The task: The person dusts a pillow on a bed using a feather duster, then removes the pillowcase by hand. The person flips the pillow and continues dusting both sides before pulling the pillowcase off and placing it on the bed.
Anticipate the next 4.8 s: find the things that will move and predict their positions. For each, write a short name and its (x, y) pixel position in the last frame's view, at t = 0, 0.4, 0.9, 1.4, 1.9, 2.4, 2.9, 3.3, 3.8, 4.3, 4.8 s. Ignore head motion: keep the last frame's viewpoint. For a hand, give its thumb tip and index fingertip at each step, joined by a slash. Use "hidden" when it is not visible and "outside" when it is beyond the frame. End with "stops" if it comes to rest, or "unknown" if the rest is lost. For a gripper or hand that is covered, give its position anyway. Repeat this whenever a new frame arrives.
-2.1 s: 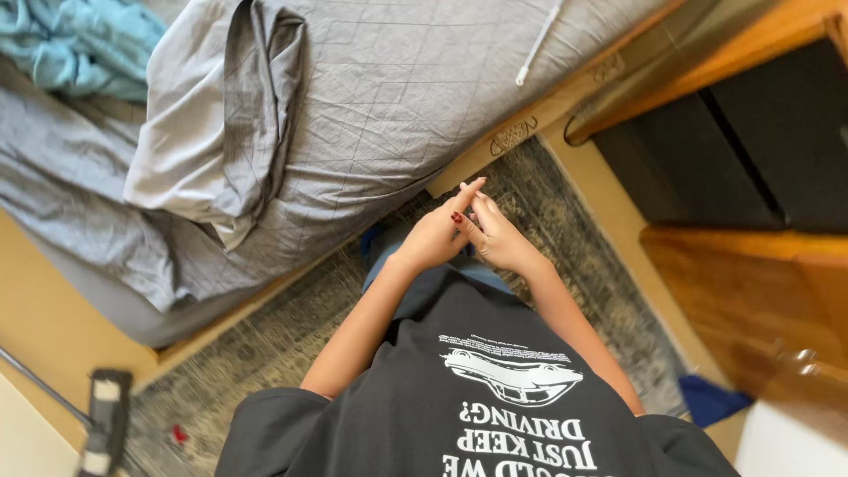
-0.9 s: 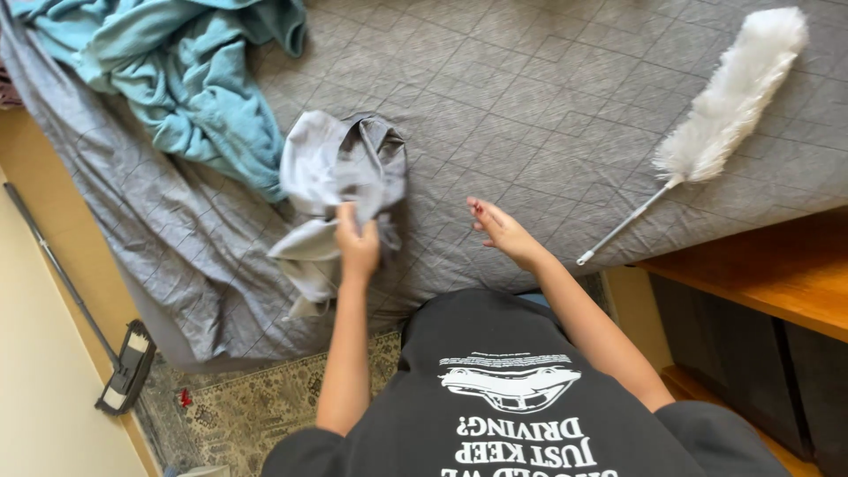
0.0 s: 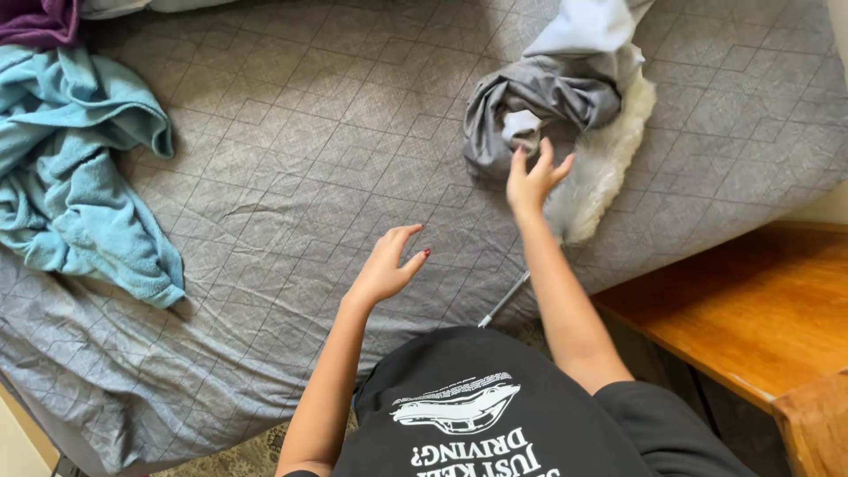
two-tone gray pillowcase: (556, 86) (524, 161) stops
light gray pillow: (166, 4) (166, 4) outside (326, 208) (264, 178) (282, 220) (296, 224) (291, 252) (286, 329) (315, 305) (313, 387)
purple fleece blanket: (37, 20) (37, 20) (37, 20) outside (332, 54) outside outside hidden hidden hidden hidden
left hand: (426, 258)/(421, 226) (438, 252)/(384, 190) (439, 249)/(380, 185) (382, 211)/(368, 195) (357, 270)/(384, 253) (314, 371)/(327, 356) (288, 358)/(306, 366) (261, 337)/(283, 343) (239, 456)/(258, 459) (270, 389)/(263, 380) (310, 362)/(317, 354)
right hand: (520, 149)/(549, 136) (478, 38)/(510, 9) outside/(490, 2) (352, 342)/(371, 335) (377, 244)/(391, 181) (406, 11)/outside (437, 218)/(450, 209) (436, 239)/(445, 249) (449, 385)/(455, 386) (435, 286)/(422, 291) (376, 466)/(386, 455)

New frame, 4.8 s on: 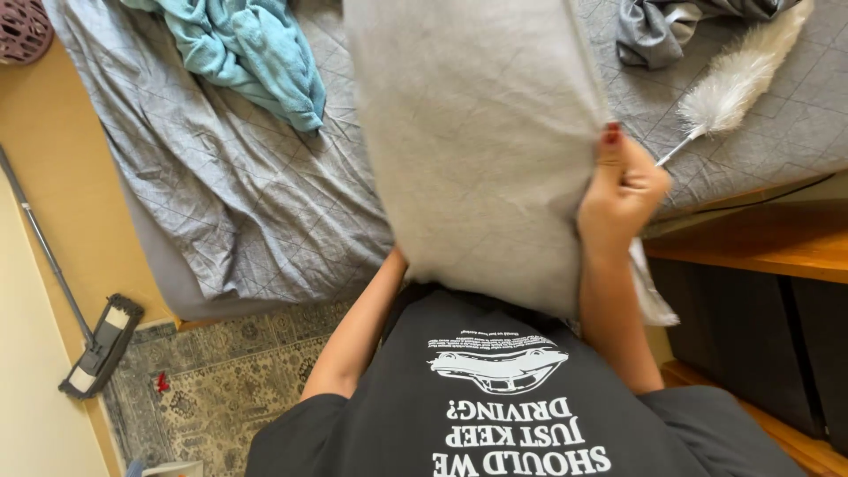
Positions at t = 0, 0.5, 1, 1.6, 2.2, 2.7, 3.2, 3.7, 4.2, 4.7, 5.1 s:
light gray pillow: (484, 139) (494, 111) (471, 129) (472, 131) (454, 107) (471, 102) (471, 117) stops
white feather duster: (722, 95) (722, 95) (722, 95) (722, 95) (722, 95) (744, 113) (633, 70) (742, 109) (685, 118) (630, 116) (423, 186)
left hand: (416, 200)/(419, 200) (447, 243)/(461, 229) (310, 176)/(294, 173) (287, 139)/(275, 129) (337, 244)/(325, 231) (341, 240)/(334, 234) (389, 155)/(341, 141) stops
right hand: (612, 136)/(596, 161) (520, 219)/(522, 204) (487, 240)/(477, 216) (628, 175)/(642, 190) (655, 146)/(680, 138) (673, 166)/(650, 167) (614, 209)/(597, 222) (654, 222)/(636, 233) (648, 228)/(641, 229) (645, 240)/(643, 236) (542, 254)/(543, 241)

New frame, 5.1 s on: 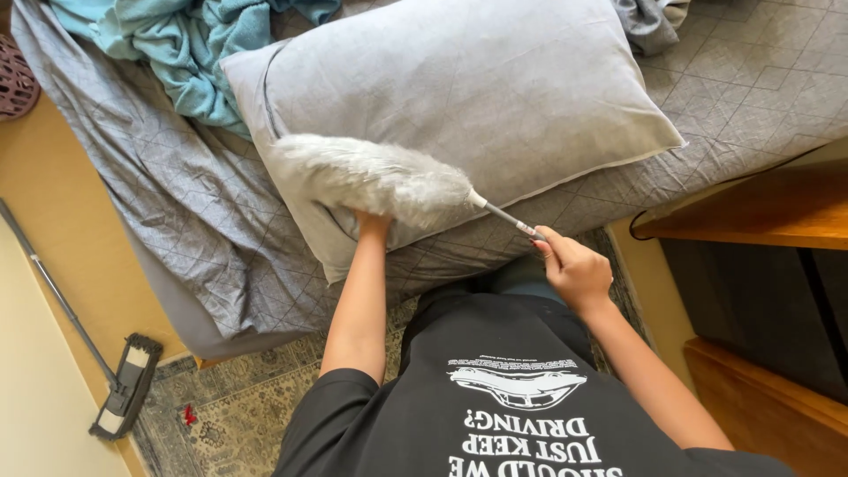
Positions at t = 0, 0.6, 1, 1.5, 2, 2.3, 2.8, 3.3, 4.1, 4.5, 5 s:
light gray pillow: (444, 113) (444, 113) (444, 113) (444, 113) (444, 113) (444, 113) (444, 113) (444, 113) (444, 113) (468, 143) (492, 132)
white feather duster: (417, 188) (413, 120) (460, 71) (387, 165) (321, 242) (354, 318) (331, 341) (257, 259) (578, 131) (460, 180) (632, 171)
left hand: (381, 161)/(335, 151) (399, 185)/(356, 172) (432, 240)/(395, 221) (351, 256)/(331, 268) (317, 287)/(309, 266) (276, 296)/(283, 279) (275, 296)/(287, 281) (292, 299)/(312, 292) (343, 271)/(353, 269) (409, 252)/(393, 232) (414, 219)/(389, 227)
right hand: (543, 240)/(542, 227) (489, 219)/(482, 202) (529, 164)/(520, 152) (510, 207)/(497, 191) (462, 244)/(448, 227) (469, 303)/(460, 289) (459, 318)/(444, 302) (386, 263)/(383, 252) (549, 217)/(542, 215) (517, 294)/(516, 294) (576, 278)/(568, 282)

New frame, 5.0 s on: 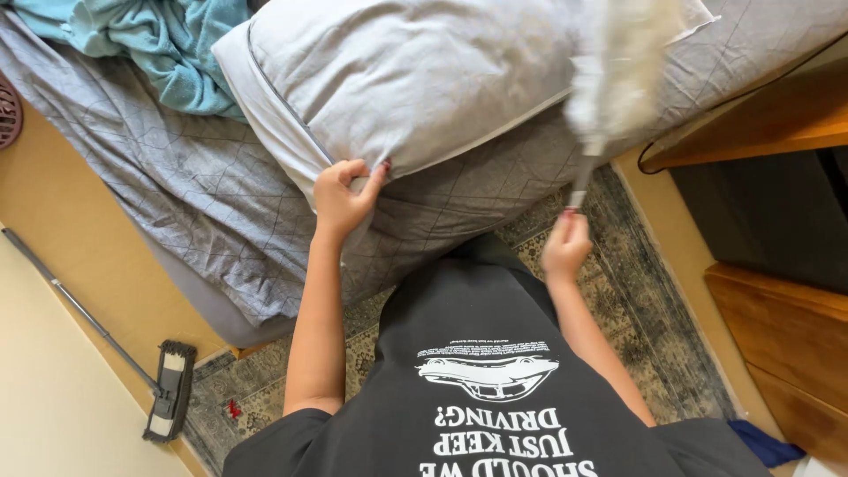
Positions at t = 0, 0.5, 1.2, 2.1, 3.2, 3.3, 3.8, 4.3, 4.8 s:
light gray pillow: (444, 64) (423, 86) (430, 76) (413, 76) stops
white feather duster: (610, 93) (655, 50) outside outside outside outside outside (537, 30) (511, 79)
left hand: (389, 170)/(366, 181) (384, 205)/(373, 213) (384, 216)/(371, 224) (429, 136)/(354, 113) stops
right hand: (564, 213)/(558, 219) (598, 158)/(585, 173) (637, 133)/(627, 155) (601, 59)/(592, 61) outside (568, 50)/(553, 54) (643, 4)/(644, 14) (635, 142)/(631, 138) (623, 164)/(620, 166)

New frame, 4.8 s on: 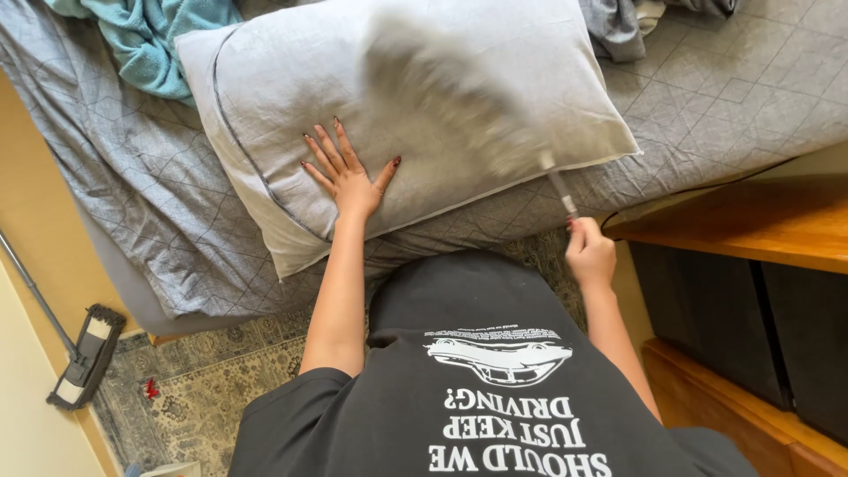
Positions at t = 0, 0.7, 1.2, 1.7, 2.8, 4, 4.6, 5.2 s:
white feather duster: (490, 126) (633, 89) (664, 92) (668, 126) (670, 108) (640, 121) (722, 103) (658, 41)
right hand: (578, 223)/(574, 225) (624, 192)/(617, 195) (632, 205)/(621, 211) (632, 253)/(620, 254) (655, 221)/(646, 229) (660, 231)/(650, 232) (672, 230)/(660, 229) (645, 159)/(642, 166)

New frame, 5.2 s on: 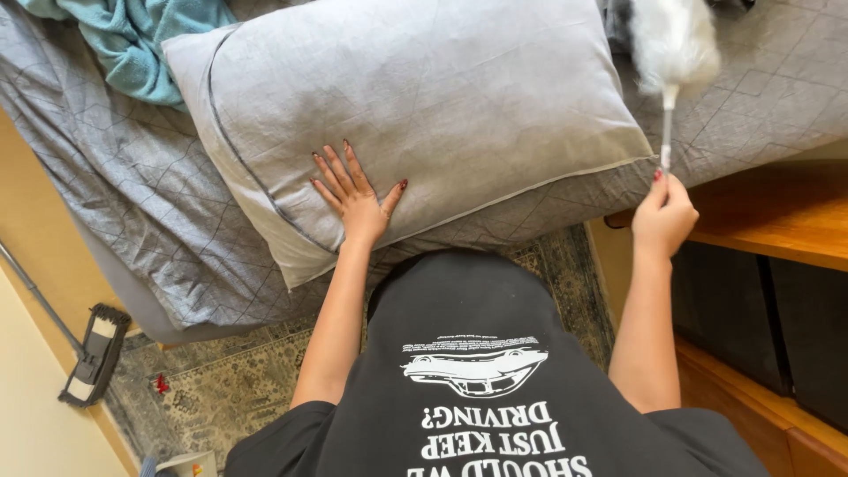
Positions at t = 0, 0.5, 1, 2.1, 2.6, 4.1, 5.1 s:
white feather duster: (673, 56) (498, 71) (464, 50) (607, 24) (403, 214) (484, 57) (544, 14)
left hand: (404, 187)/(345, 149) (404, 191)/(346, 152) (406, 193)/(345, 153) (409, 205)/(346, 167) (405, 208)/(362, 173) (408, 270)/(390, 222) (403, 275)/(383, 227)
right hand: (658, 177)/(654, 183) (596, 168)/(587, 163) (532, 162)/(525, 162) (628, 141)/(618, 142) (519, 246)/(535, 252) (615, 130)/(608, 127) (646, 116)/(639, 108)

